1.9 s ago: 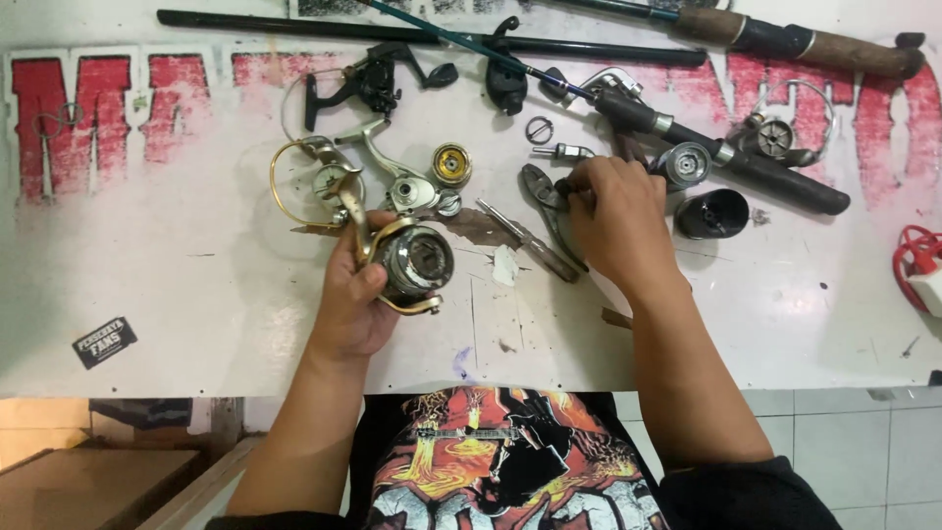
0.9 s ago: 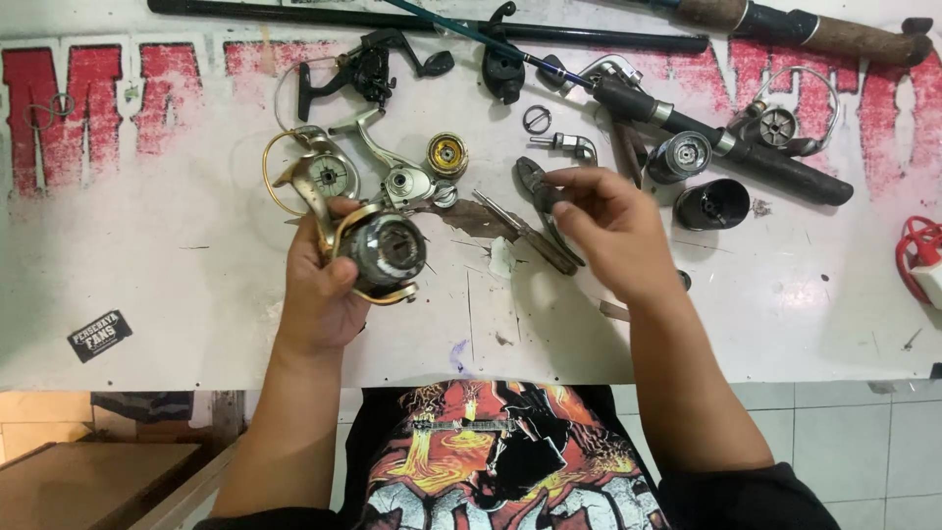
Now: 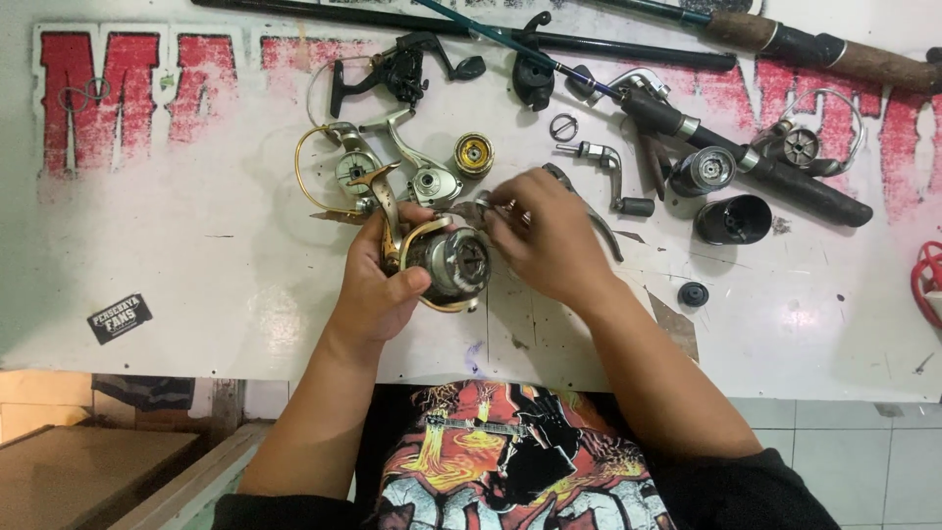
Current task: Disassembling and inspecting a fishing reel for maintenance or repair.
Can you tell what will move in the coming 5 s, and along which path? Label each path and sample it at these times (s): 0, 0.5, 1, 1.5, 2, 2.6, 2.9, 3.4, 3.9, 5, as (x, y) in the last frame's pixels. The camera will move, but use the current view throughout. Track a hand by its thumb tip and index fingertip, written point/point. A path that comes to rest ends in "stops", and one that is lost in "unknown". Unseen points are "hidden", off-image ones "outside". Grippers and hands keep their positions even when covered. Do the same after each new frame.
gold and silver spinning reel: (434, 258) (459, 260) (463, 258) (460, 255) (458, 259) (455, 259) (457, 259) (460, 259) (460, 261) (464, 268)
silver drag knob: (480, 208) (546, 254) (543, 252) (540, 256) (532, 262) (532, 263) (529, 266) (531, 265) (531, 269) (536, 280)
left hand: (432, 278)/(426, 216) (476, 289)/(456, 218) (481, 286)/(461, 218) (475, 279)/(456, 217) (482, 284)/(460, 217) (488, 298)/(457, 227) (479, 284)/(456, 216) (482, 294)/(458, 223) (489, 300)/(464, 224) (493, 304)/(469, 228)
right hand: (492, 213)/(491, 207) (560, 262)/(554, 242) (549, 267)/(549, 238) (553, 264)/(551, 240) (544, 263)/(538, 249) (540, 275)/(541, 244) (539, 268)/(531, 251) (544, 266)/(541, 257) (540, 261)/(541, 296) (532, 281)/(540, 271)

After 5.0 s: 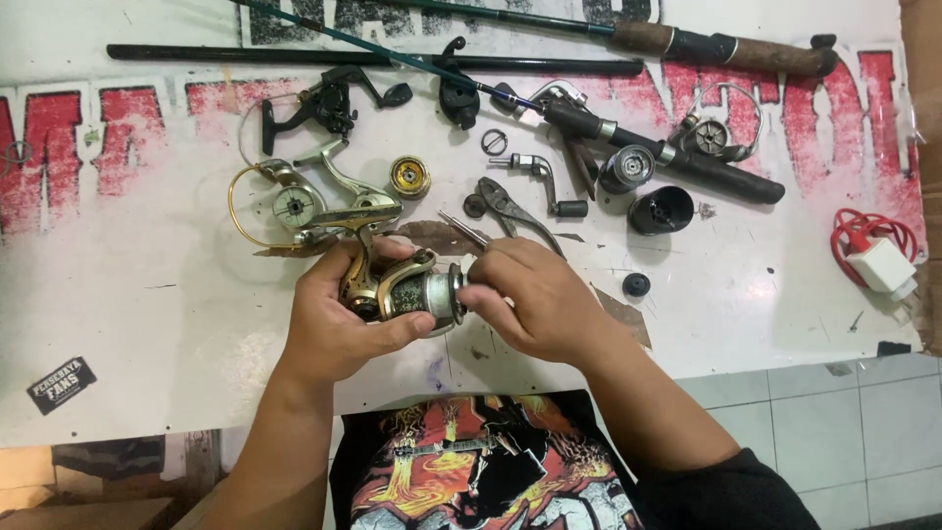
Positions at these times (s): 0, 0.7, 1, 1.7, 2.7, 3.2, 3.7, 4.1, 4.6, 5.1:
right hand: (459, 294)/(470, 284) (461, 308)/(458, 258) (464, 293)/(477, 297) (467, 306)/(470, 264) (457, 308)/(457, 259) (476, 287)/(475, 283) (487, 267)/(487, 322) (471, 294)/(464, 265) (480, 284)/(471, 264) (482, 275)/(484, 313)

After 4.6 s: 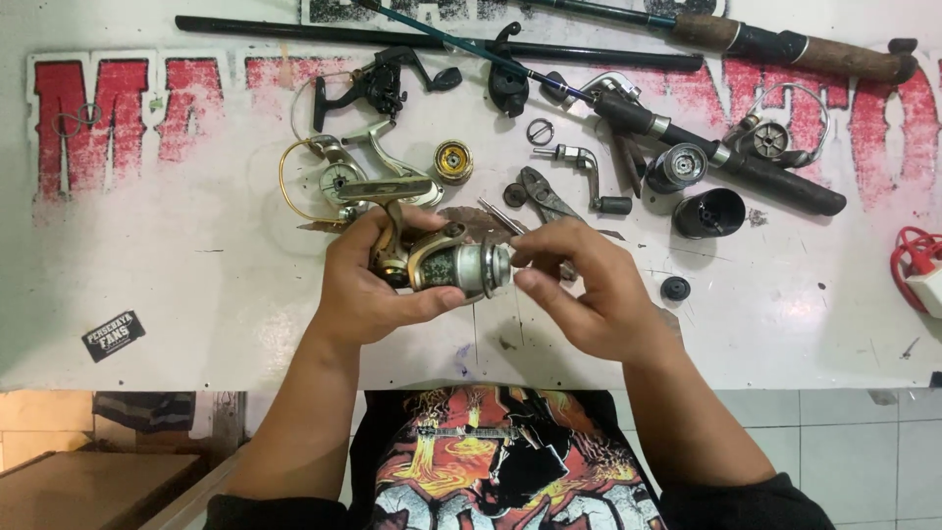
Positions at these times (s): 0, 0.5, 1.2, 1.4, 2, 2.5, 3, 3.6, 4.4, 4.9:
right hand: (522, 270)/(515, 249) (525, 261)/(524, 300) (516, 267)/(516, 273) (518, 267)/(500, 258) (521, 267)/(520, 293) (513, 268)/(517, 260) (522, 269)/(508, 258) (525, 261)/(519, 246) (520, 269)/(517, 248) (519, 262)/(526, 290)

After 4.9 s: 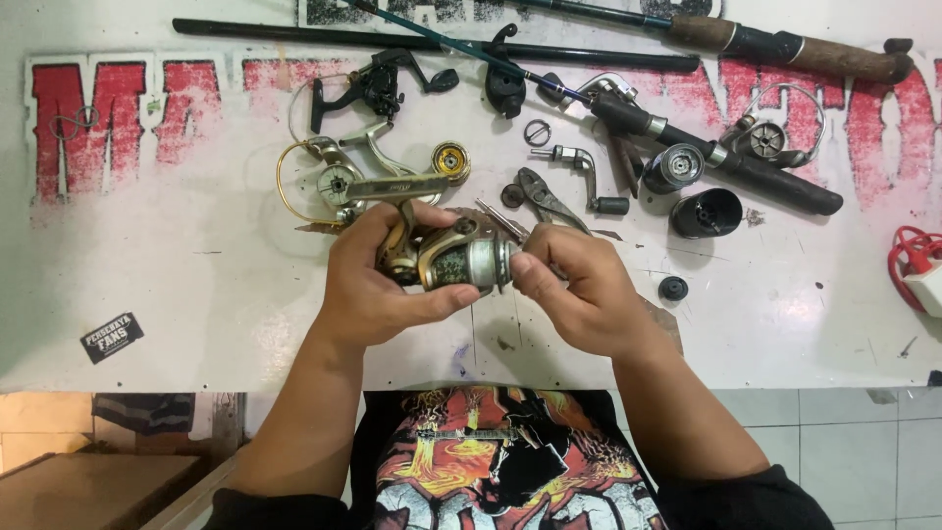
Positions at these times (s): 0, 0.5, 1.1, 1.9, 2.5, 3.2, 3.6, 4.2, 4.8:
gold and silver spinning reel: (434, 256) (433, 258) (462, 253) (491, 238) (478, 214) (477, 194) (445, 184) (374, 183) (365, 170)
silver drag knob: (509, 261) (506, 264) (529, 250) (540, 205) (506, 165) (494, 136) (452, 119) (361, 113) (355, 93)
dark metal pliers: (542, 194) (542, 194) (542, 194) (542, 194) (542, 194) (542, 194) (542, 194) (537, 201) (518, 205)
left hand: (479, 296)/(444, 220) (471, 297)/(444, 218) (437, 217)/(458, 214) (467, 244)/(473, 207) (441, 227)/(438, 195) (458, 232)/(440, 209) (425, 222)/(406, 202) (359, 225)/(334, 207) (337, 214)/(311, 179)
right hand: (516, 259)/(522, 287) (509, 267)/(515, 255) (498, 275)/(506, 213) (519, 235)/(533, 175) (524, 221)/(535, 175) (522, 199)/(539, 161) (583, 192)/(578, 172) (534, 241)/(543, 210) (584, 186)/(584, 153)

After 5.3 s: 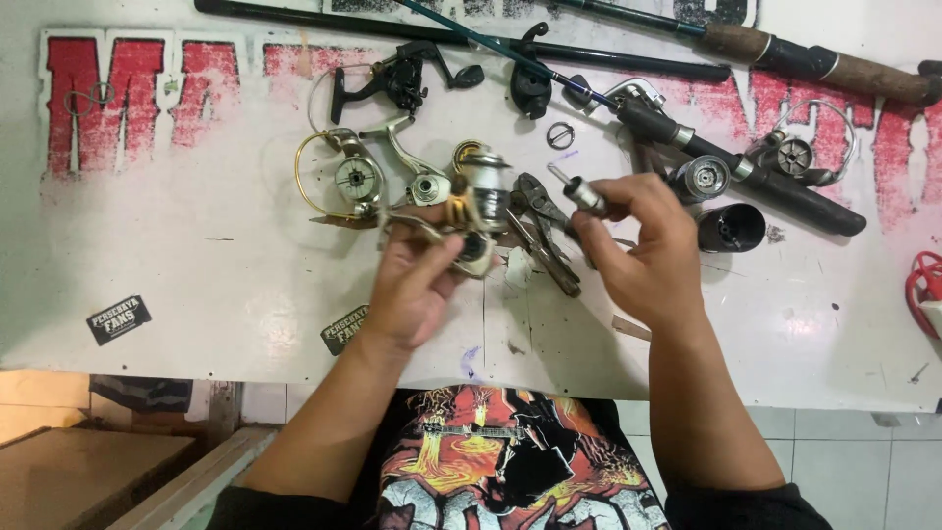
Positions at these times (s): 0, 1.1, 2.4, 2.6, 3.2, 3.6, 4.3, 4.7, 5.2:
gold and silver spinning reel: (474, 218) (459, 205) (490, 211) (492, 215) (489, 214) (465, 200) (439, 184) (473, 220) (469, 200)
silver drag knob: (487, 158) (463, 126) (499, 149) (500, 153) (493, 172) (469, 156) (432, 132) (471, 172) (474, 152)
silver crank handle with black grip: (601, 205) (583, 267) (570, 260) (566, 260) (557, 241) (533, 235) (519, 225) (548, 251) (536, 237)
left hand: (454, 239)/(439, 209) (463, 265)/(433, 229) (465, 309)/(469, 265) (449, 322)/(458, 264) (498, 349)/(433, 198) (495, 323)/(417, 161) (468, 310)/(389, 138) (471, 354)/(429, 159) (481, 329)/(425, 150)
right hand: (575, 217)/(583, 191) (544, 272)/(542, 236) (524, 264)/(519, 232) (527, 261)/(525, 230) (529, 257)/(542, 207) (547, 272)/(543, 243) (539, 278)/(548, 255) (579, 205)/(586, 190) (559, 249)/(573, 225)

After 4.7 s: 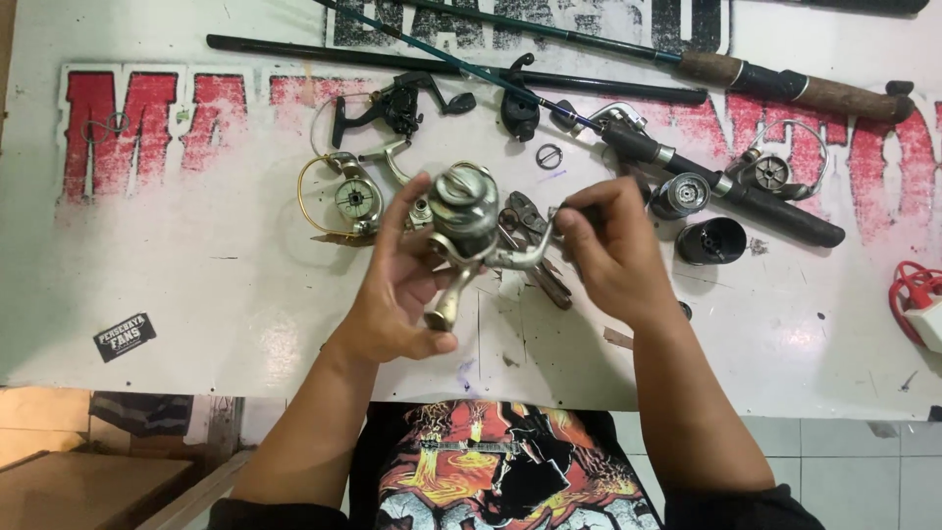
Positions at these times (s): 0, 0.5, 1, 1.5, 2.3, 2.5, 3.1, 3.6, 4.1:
gold and silver spinning reel: (464, 230) (459, 212) (442, 201) (440, 209) (437, 193) (474, 231) (475, 230) (458, 218) (437, 196)
silver drag knob: (461, 185) (463, 166) (443, 151) (436, 162) (435, 148) (477, 194) (479, 184) (461, 178) (434, 147)
silver crank handle with black grip: (533, 256) (520, 241) (505, 240) (520, 248) (503, 239) (531, 262) (536, 261) (519, 251) (503, 246)
left hand: (463, 358)/(421, 174) (473, 335)/(417, 166) (458, 314)/(401, 161) (447, 334)/(406, 157) (456, 302)/(400, 154) (471, 353)/(431, 175) (468, 354)/(432, 178) (468, 334)/(420, 169) (451, 312)/(399, 158)
right hand: (565, 215)/(572, 201) (547, 257)/(559, 233) (521, 313)/(533, 288) (537, 272)/(541, 253) (522, 297)/(530, 278) (563, 232)/(577, 209) (566, 224)/(578, 203) (548, 262)/(561, 240) (519, 295)/(528, 275)

